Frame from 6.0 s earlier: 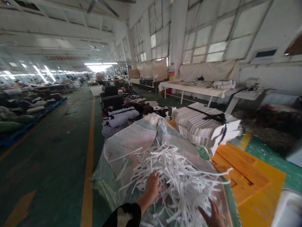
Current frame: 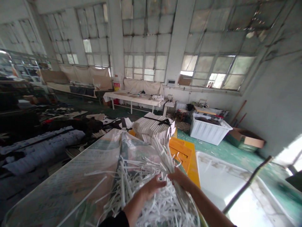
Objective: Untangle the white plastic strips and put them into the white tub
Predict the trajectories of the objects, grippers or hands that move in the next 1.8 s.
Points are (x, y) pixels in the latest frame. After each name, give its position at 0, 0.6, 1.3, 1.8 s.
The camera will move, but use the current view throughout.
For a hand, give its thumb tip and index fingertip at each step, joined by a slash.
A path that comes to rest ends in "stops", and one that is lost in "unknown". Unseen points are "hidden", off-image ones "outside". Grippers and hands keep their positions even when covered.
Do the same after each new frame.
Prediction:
bundle of white plastic strips: (174, 175) (193, 201) outside outside
left hand: (170, 182)/(169, 175) (163, 157)/(160, 153) outside/(221, 212) unknown
right hand: (170, 177)/(167, 172) (193, 212)/(188, 199) outside outside

